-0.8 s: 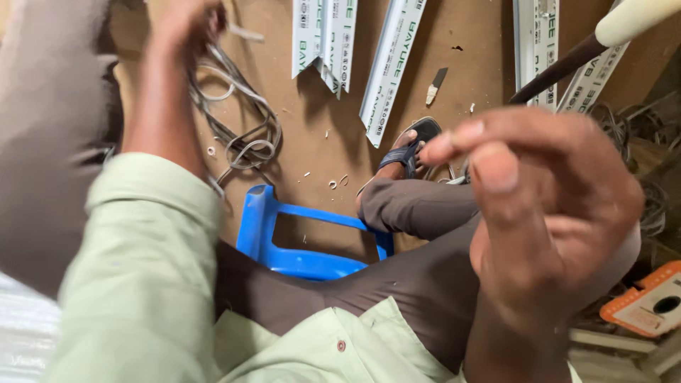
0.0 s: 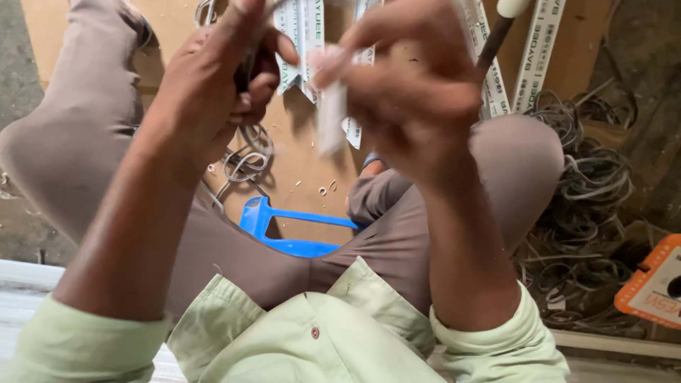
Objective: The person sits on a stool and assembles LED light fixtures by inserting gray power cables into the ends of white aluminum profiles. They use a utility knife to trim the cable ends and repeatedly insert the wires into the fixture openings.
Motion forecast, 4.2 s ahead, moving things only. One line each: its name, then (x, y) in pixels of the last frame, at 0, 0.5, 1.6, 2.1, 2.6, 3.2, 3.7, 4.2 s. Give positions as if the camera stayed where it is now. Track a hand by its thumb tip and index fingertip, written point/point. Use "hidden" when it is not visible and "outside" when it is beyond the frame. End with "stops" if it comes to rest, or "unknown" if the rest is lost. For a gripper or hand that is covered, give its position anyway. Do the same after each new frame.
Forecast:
white profile with green lettering: (360, 64) (360, 64) (380, 12) outside outside outside stops
short gray cable strip: (332, 106) (457, 102) (539, 90) (576, 40) (312, 59) (270, 102) (276, 98) (280, 98)
short gray cable strip: (248, 66) (341, 76) (335, 139) (376, 79) (278, 46) outside outside outside
left hand: (262, 22)/(289, 56) (361, 103)/(356, 79) (388, 115)/(360, 89) outside/(371, 1) outside outside outside outside
right hand: (345, 89)/(346, 73) (576, 46)/(557, 42) (615, 66)/(564, 66) (624, 27)/(566, 21) (330, 73)/(326, 59) (275, 112)/(280, 108) (281, 107)/(286, 107) (271, 109)/(279, 97)

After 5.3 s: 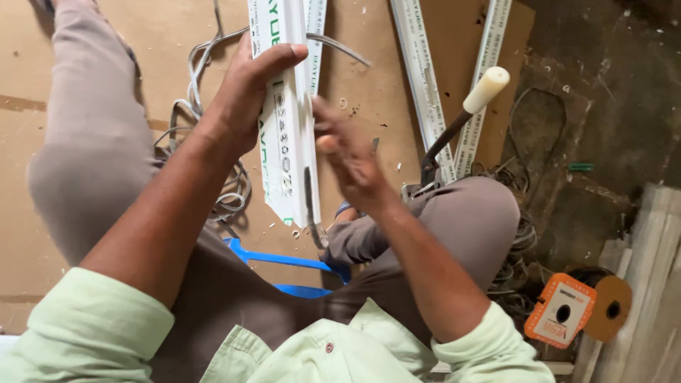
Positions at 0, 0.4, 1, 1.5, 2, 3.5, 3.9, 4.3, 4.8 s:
white profile with green lettering: (285, 112) (280, 120) (307, 121) (293, 112) (291, 106) (233, 110) (232, 110) (232, 110) (240, 112)
short gray cable strip: (311, 213) (298, 215) (318, 166) (310, 130) (306, 119) hidden hidden hidden hidden
short gray cable strip: (332, 44) (319, 30) (349, 28) outside (378, 22) (301, 232) stops
left hand: (297, 54)/(292, 35) (275, 28)/(287, 31) (333, 103)/(309, 46) (303, 92)/(297, 30) (292, 83)/(300, 34) (175, 48)/(217, 34) (173, 49)/(210, 32) (170, 49)/(209, 31) (178, 51)/(217, 29)
right hand: (321, 141)/(308, 95) (324, 254)/(302, 217) unknown

